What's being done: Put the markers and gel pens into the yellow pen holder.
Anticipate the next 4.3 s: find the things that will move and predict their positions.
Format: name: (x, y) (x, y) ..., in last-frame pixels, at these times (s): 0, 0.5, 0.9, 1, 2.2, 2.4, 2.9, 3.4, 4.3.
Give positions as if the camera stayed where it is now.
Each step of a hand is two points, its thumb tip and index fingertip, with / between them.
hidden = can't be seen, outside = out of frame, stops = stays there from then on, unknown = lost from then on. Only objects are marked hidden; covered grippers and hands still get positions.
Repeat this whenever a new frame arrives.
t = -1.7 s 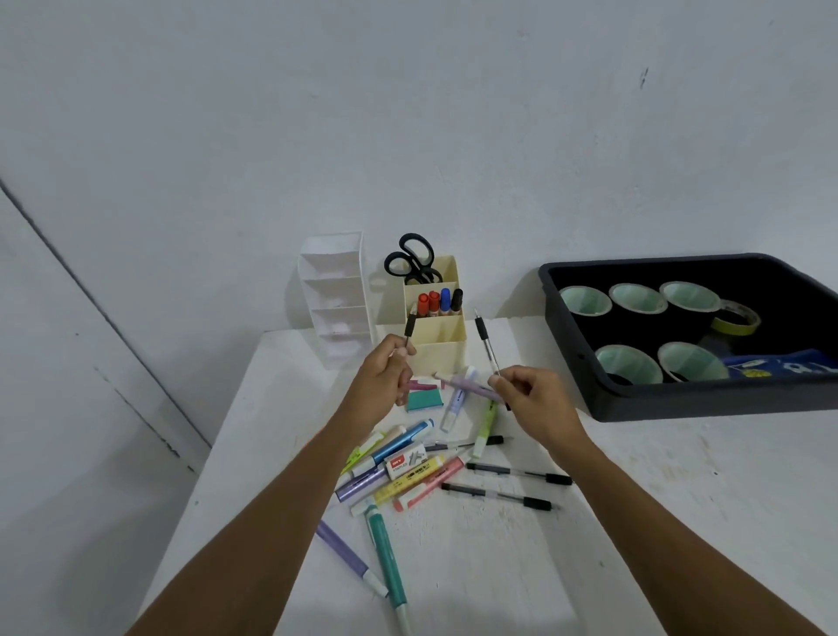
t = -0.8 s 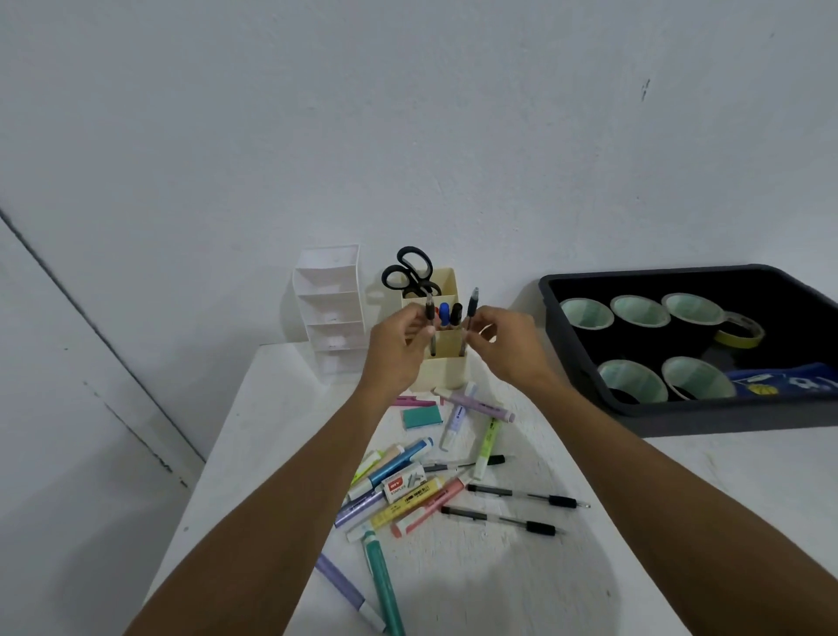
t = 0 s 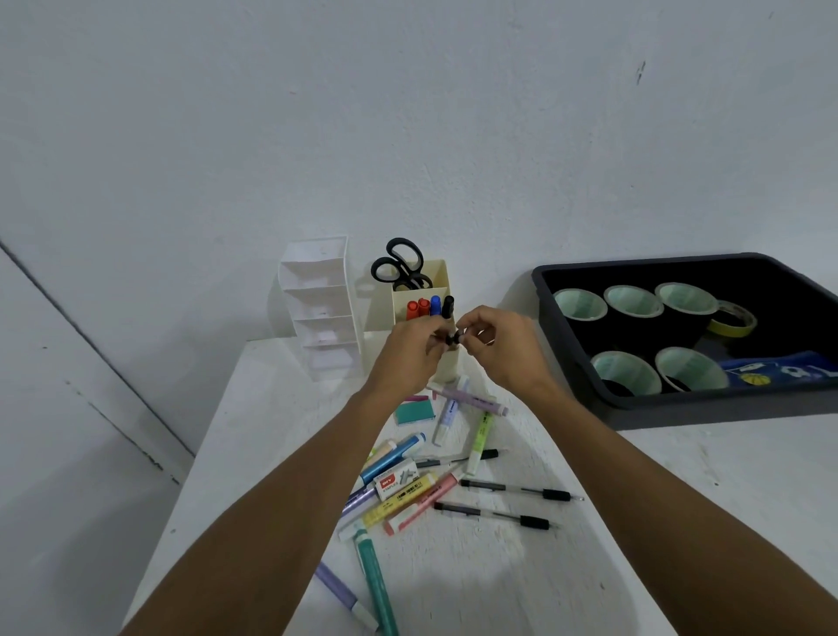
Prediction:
black gel pen: (458, 458) (458, 458) (458, 458) (464, 457) (399, 320) (406, 315) (424, 327) (432, 343) (428, 346)
black gel pen: (517, 489) (517, 489) (511, 488) (512, 475) (462, 323) (446, 312) (441, 337) (440, 343) (436, 345)
black gel pen: (494, 514) (494, 514) (494, 514) (494, 514) (494, 514) (494, 514) (494, 514) (494, 514) (467, 510)
left hand: (444, 346)/(455, 332) (436, 394)/(438, 386) (445, 455)/(444, 454) (445, 451)/(443, 453) (394, 334)/(405, 328) (403, 317)/(407, 309) (423, 346)/(426, 331) (430, 349)/(439, 331) (384, 406)/(394, 404)
right hand: (464, 335)/(458, 327) (504, 428)/(502, 430) (527, 491)/(525, 489) (533, 481)/(529, 483) (467, 317)/(468, 313) (447, 306)/(448, 299) (446, 330)/(437, 316) (463, 348)/(451, 323) (466, 523)/(472, 513)

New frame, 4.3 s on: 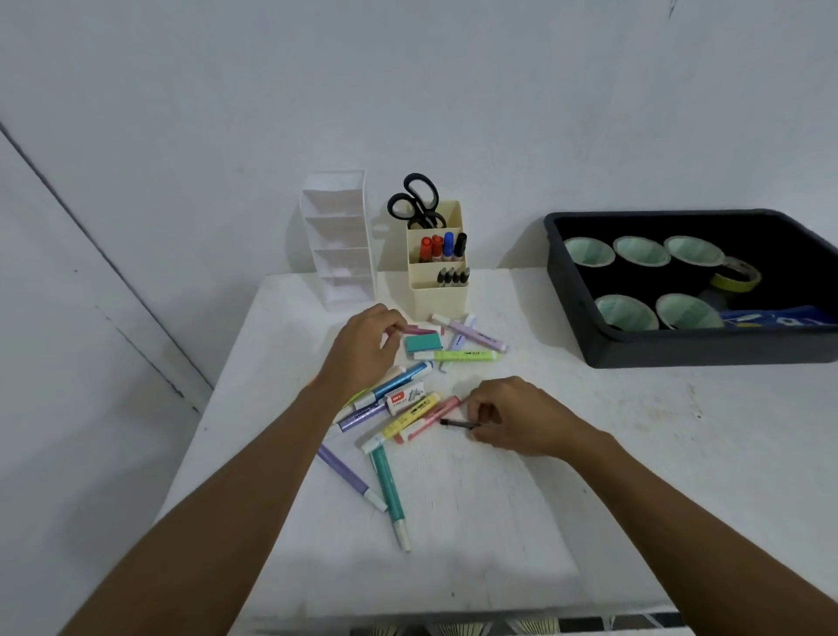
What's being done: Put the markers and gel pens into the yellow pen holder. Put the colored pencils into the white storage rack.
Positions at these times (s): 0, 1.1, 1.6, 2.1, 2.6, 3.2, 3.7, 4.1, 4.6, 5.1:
black gel pen: (469, 425) (456, 390) (467, 374) (470, 315) (444, 224) (433, 274) (431, 277) (431, 277) (431, 277) hidden
black gel pen: (330, 384) (330, 384) (343, 368) (341, 321) (389, 240) (414, 261) (424, 276) (423, 278) (423, 278) hidden
left hand: (397, 331)/(406, 330) (347, 375)/(335, 360) (354, 361)/(342, 358) (349, 304)/(363, 307) (400, 248)/(401, 236) (418, 276)/(422, 264) (425, 284)/(432, 265) (423, 284)/(432, 265) (397, 312)/(397, 290) (360, 387)/(359, 377)
right hand: (467, 433)/(473, 425) (449, 398)/(439, 375) (455, 340)/(443, 327) (439, 324)/(439, 329) (422, 242)/(434, 232) (425, 281)/(431, 261) (470, 283)/(463, 268) (463, 283)/(454, 267) (462, 334)/(460, 325) (377, 488)/(396, 462)

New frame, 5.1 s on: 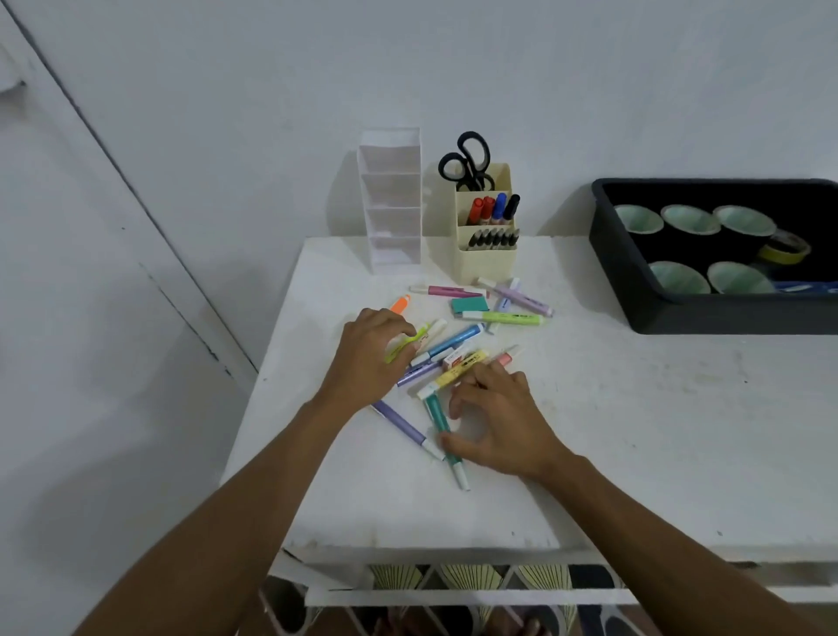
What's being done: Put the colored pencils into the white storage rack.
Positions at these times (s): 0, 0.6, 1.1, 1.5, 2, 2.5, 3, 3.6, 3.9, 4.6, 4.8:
pastel yellow highlighter: (453, 374) (457, 354) (453, 306) (420, 284) (369, 252) (359, 99) (383, 160) (403, 167) stops
pastel green highlighter: (504, 317) (504, 317) (509, 316) (474, 282) (452, 233) (415, 151) (412, 166) stops
teal highlighter: (445, 437) (475, 388) (483, 387) stops
left hand: (414, 345)/(412, 335) (434, 352)/(429, 351) (417, 289)/(418, 307) (404, 298)/(425, 286) (364, 244)/(385, 250) (367, 110)/(370, 95) (392, 167)/(387, 155) (398, 173)/(409, 166) (387, 170)/(407, 164) (414, 335)/(414, 325) (417, 348)/(418, 328)
right hand: (437, 437)/(452, 415) (490, 371)/(492, 362) (522, 313)/(510, 308) (496, 272)/(488, 276) (457, 228)/(455, 203) (415, 158)/(412, 142) (435, 175)/(415, 155) (420, 162)/(424, 155) (416, 165)/(426, 162) (478, 319)/(470, 314) (487, 350)/(480, 350)

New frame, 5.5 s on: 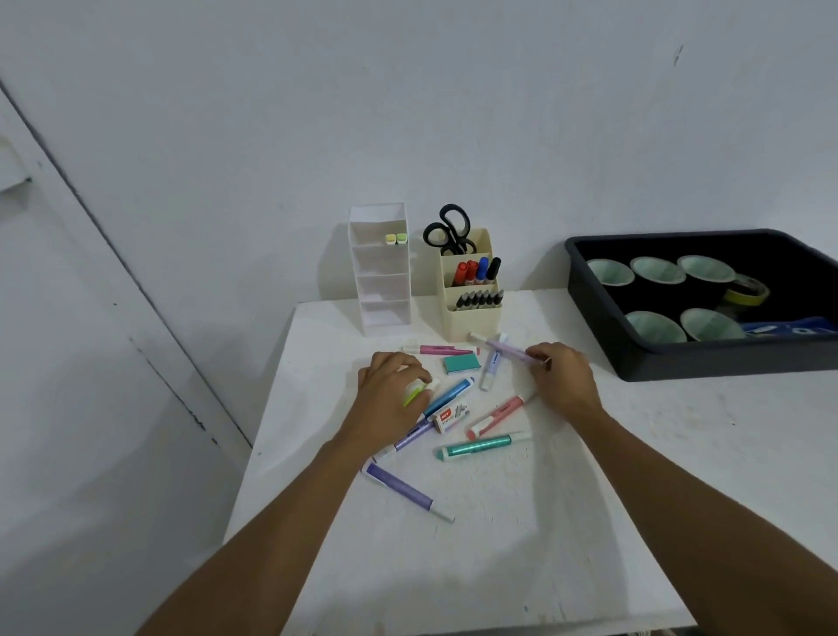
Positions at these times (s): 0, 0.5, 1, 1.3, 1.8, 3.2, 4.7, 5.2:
pastel lilac highlighter: (511, 350) (564, 351) (559, 340) (495, 337) (378, 212) (378, 239) stops
pastel blue highlighter: (494, 363) (505, 349) (524, 336) (449, 332) (326, 231) (367, 240) stops
pastel beige highlighter: (412, 406) (412, 406) (412, 406) (412, 406) (412, 406) (412, 406) (430, 397) (413, 344)
left hand: (430, 386)/(429, 373) (508, 357)/(489, 345) (518, 342)/(521, 334) (446, 333)/(452, 338) (327, 220)/(328, 201) (356, 270)/(365, 240) (422, 397)/(415, 393) (405, 356)/(403, 357)
right hand: (530, 360)/(526, 352) (578, 358)/(576, 357) (572, 337)/(575, 336) (502, 329)/(506, 313) (384, 212)/(386, 200) (414, 264)/(404, 224) (469, 392)/(467, 382) (417, 342)/(418, 325)

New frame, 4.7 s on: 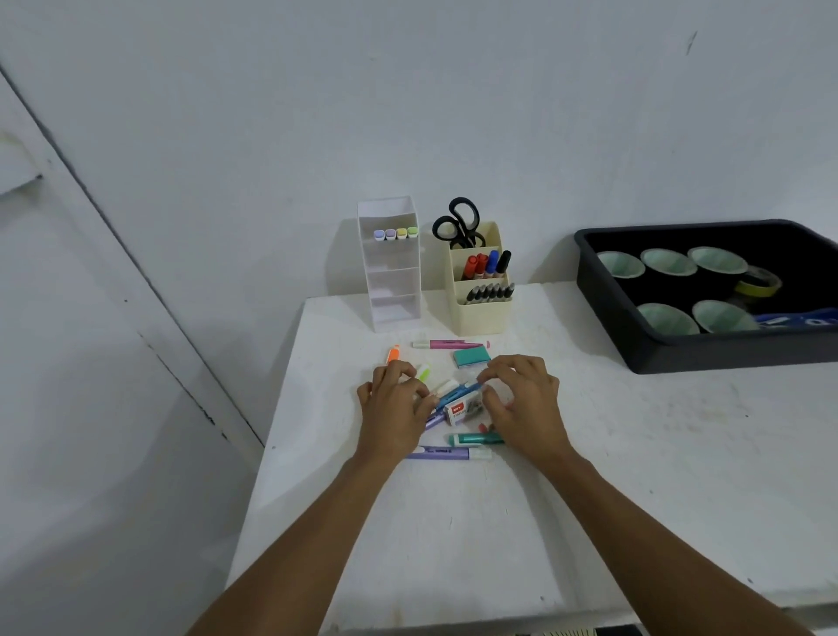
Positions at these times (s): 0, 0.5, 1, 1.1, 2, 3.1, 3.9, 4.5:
pastel beige highlighter: (443, 391) (426, 339) (365, 208) (366, 229) stops
purple highlighter: (435, 420) (435, 420) (435, 420) (435, 420) (435, 420) (433, 425) (394, 356) (375, 259)
purple highlighter: (445, 452) (445, 452) (445, 452) (445, 452) (445, 452) (445, 452) (407, 450) (423, 242)
left hand: (434, 391)/(427, 387) (418, 351)/(416, 351) (371, 281)/(346, 241) (373, 272)/(346, 219) (413, 344)/(426, 325) (456, 399)/(456, 394) (398, 345)/(399, 332) (380, 262)/(378, 238)
right hand: (482, 386)/(479, 376) (430, 336)/(431, 319) (365, 217)/(364, 203) (369, 233)/(366, 220) (464, 350)/(446, 349) (499, 406)/(491, 399) (403, 442)/(401, 422) (427, 242)/(430, 227)

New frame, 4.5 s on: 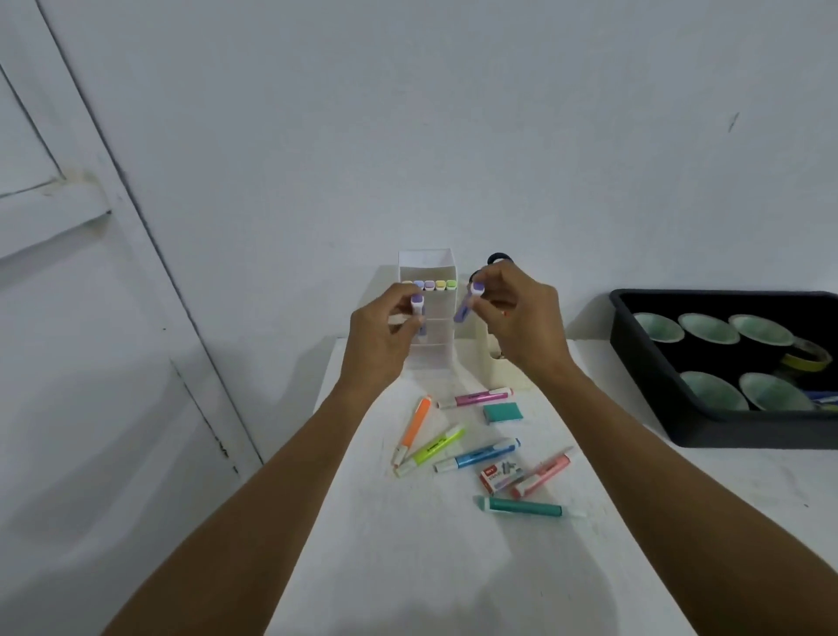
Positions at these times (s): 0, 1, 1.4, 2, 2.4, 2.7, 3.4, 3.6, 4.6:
purple highlighter: (419, 312) (438, 315) stops
purple highlighter: (470, 300) (451, 314) stops
coral pink highlighter: (543, 475) (543, 475) (543, 475) (543, 475) (543, 475) (540, 475) (541, 409) (527, 389) (428, 312)
magenta highlighter: (475, 397) (475, 397) (475, 397) (475, 397) (475, 397) (475, 397) (483, 389) (462, 374) (410, 310)
left hand: (421, 314)/(422, 291) (433, 324)/(439, 306) (427, 329)/(438, 310) (459, 403)/(461, 390) (492, 457)/(487, 441) (475, 431)/(472, 412) (474, 397)/(484, 375) (471, 373)/(476, 358) (413, 317)/(414, 291)
right hand: (471, 298)/(475, 284) (454, 319)/(445, 312) (468, 334)/(461, 312) (530, 419)/(512, 416) (567, 469)/(547, 452) (546, 473)/(539, 463) (532, 414)/(524, 407) (518, 389)/(510, 385) (432, 312)/(424, 308)

